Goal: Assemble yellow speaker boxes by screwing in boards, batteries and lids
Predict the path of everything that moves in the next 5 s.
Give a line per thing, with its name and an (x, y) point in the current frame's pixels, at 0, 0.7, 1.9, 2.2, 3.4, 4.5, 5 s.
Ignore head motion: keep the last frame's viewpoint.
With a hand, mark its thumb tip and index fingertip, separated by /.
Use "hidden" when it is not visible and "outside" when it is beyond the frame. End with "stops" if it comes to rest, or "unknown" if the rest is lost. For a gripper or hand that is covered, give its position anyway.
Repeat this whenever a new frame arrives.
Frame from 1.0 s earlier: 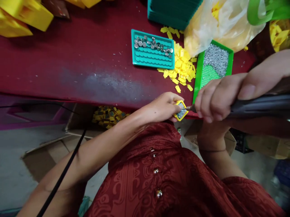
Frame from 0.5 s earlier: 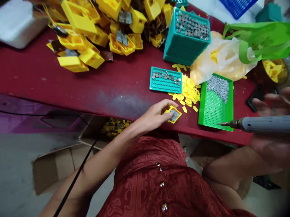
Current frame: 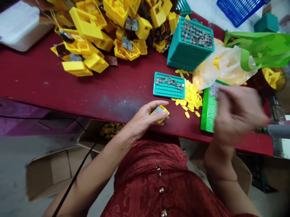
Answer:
yellow speaker box: (160, 114) (155, 105) (156, 106) (157, 107) (158, 108) (161, 115) (164, 125)
silver button batteries: hidden hidden (162, 99) (164, 100) (162, 98) (163, 109) (169, 121)
left hand: (172, 114)/(168, 105) (153, 98)/(158, 100) (157, 100)/(160, 99) (156, 101)/(160, 101) (161, 101)/(164, 101) (159, 104)/(165, 110) (172, 119)/(171, 125)

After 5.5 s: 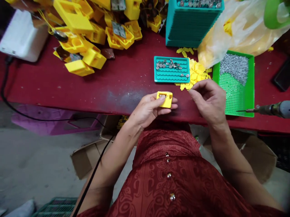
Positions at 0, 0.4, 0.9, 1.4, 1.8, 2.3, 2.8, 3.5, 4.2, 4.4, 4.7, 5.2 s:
yellow speaker box: (165, 99) (171, 101) (170, 99) (163, 99) (164, 100) (168, 101) (169, 103) (170, 108) (186, 105) (186, 105) (188, 104) (188, 102)
grey electric screwdriver: (280, 109) (280, 109) (280, 109) (280, 109) (280, 109) (280, 109) (280, 109) (280, 109) outside outside outside outside
silver button batteries: (163, 96) (169, 98) (168, 96) (161, 96) (162, 97) (165, 98) hidden hidden hidden hidden hidden hidden
small yellow battery lid: hidden hidden (191, 93) (180, 90) (172, 97) (171, 98) (170, 100) (171, 106) (187, 103) (187, 103) (189, 102) (189, 100)
left hand: (169, 97)/(172, 96) (177, 99)/(176, 96) (174, 97)/(175, 95) (166, 98)/(165, 92) (166, 98)/(168, 93) (173, 104)/(168, 91) (172, 97)/(171, 96) (179, 112)/(171, 102) (196, 110)/(185, 98) (195, 109)/(185, 97) (198, 108)/(187, 97) (198, 107)/(188, 96)
right hand: (187, 90)/(190, 92) (180, 102)/(174, 101) (185, 91)/(182, 90) (182, 90)/(180, 90) (176, 97)/(173, 99) (174, 99)/(175, 98) (172, 98)/(176, 100) (171, 107)/(172, 105) outside outside outside outside/(282, 78)

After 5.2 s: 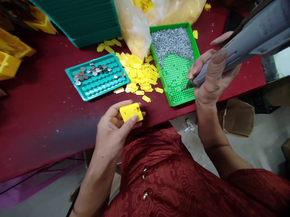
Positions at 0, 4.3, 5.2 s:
left hand: (142, 115)/(132, 103) outside (9, 131)/outside
right hand: (220, 51)/(212, 45) outside/(0, 75) (47, 82)/(34, 77)

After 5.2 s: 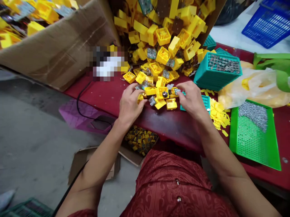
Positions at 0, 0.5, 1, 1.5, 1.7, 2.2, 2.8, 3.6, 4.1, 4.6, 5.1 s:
yellow speaker box: (150, 91) (147, 94) (179, 110) (157, 122) (157, 121) (155, 120) (166, 130) (181, 131) (180, 130) (184, 135) (186, 136)
small wired circuit board: (176, 92) (179, 85) (200, 108) (168, 123) (167, 123) (165, 120) (177, 125) (186, 119) (187, 119) (185, 123) (188, 126)
small round black speaker: hidden hidden hidden (171, 114) (172, 114) (172, 115) (173, 116) (189, 131) (189, 132) (190, 136) (188, 138)
left hand: (144, 100)/(143, 92) (151, 103)/(150, 91) (176, 116)/(189, 101) (161, 129)/(162, 114) (161, 130)/(161, 114) (162, 129)/(157, 114) (168, 123)/(177, 135) (190, 133)/(185, 130) (187, 132)/(183, 127) (184, 129)/(187, 127) (188, 134)/(190, 129)
right hand: (178, 93)/(173, 88) (179, 85)/(174, 85) (196, 107)/(194, 107) (181, 112)/(176, 114) (171, 115)/(167, 111) (170, 113)/(169, 113) (170, 103)/(167, 106) (191, 136)/(188, 134) (190, 133)/(189, 133) (191, 137)/(188, 136) (190, 139)/(188, 143)

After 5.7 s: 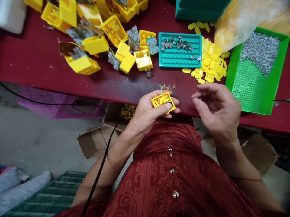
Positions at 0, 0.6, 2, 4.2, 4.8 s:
yellow speaker box: (164, 103) (162, 115) (158, 109) (191, 96) (200, 95)
small wired circuit board: (167, 87) (173, 91) (160, 112) (192, 96) (200, 96)
small round black speaker: (169, 106) (166, 119) hidden hidden hidden
left hand: (177, 104)/(170, 95) (174, 119)/(177, 104) (161, 113)/(162, 99) (200, 96)/(193, 87) (208, 95)/(204, 89)
right hand: (193, 100)/(195, 89) (174, 92)/(170, 86) (166, 109)/(171, 117) outside outside

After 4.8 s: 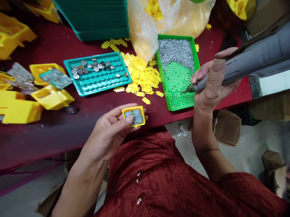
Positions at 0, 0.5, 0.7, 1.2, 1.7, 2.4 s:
grey electric screwdriver: (247, 63) (241, 63) (240, 64) (244, 68) (244, 65) (240, 64)
yellow speaker box: (134, 116) (134, 116) (135, 116) (139, 121) (138, 120) (137, 119)
small wired circuit board: (135, 116) (135, 116) (136, 116) (140, 121) (139, 120) (138, 119)
left hand: (139, 115)/(138, 106) (142, 115)/(138, 105) (143, 115)/(139, 106) (146, 120)/(142, 110) (145, 119)/(142, 109) (142, 118)/(140, 108)
right hand: (192, 40)/(207, 16) (213, 60)/(215, 54) (212, 57)/(213, 56) (234, 50)/(230, 53) (214, 58)/(214, 58) (213, 57)/(217, 53)

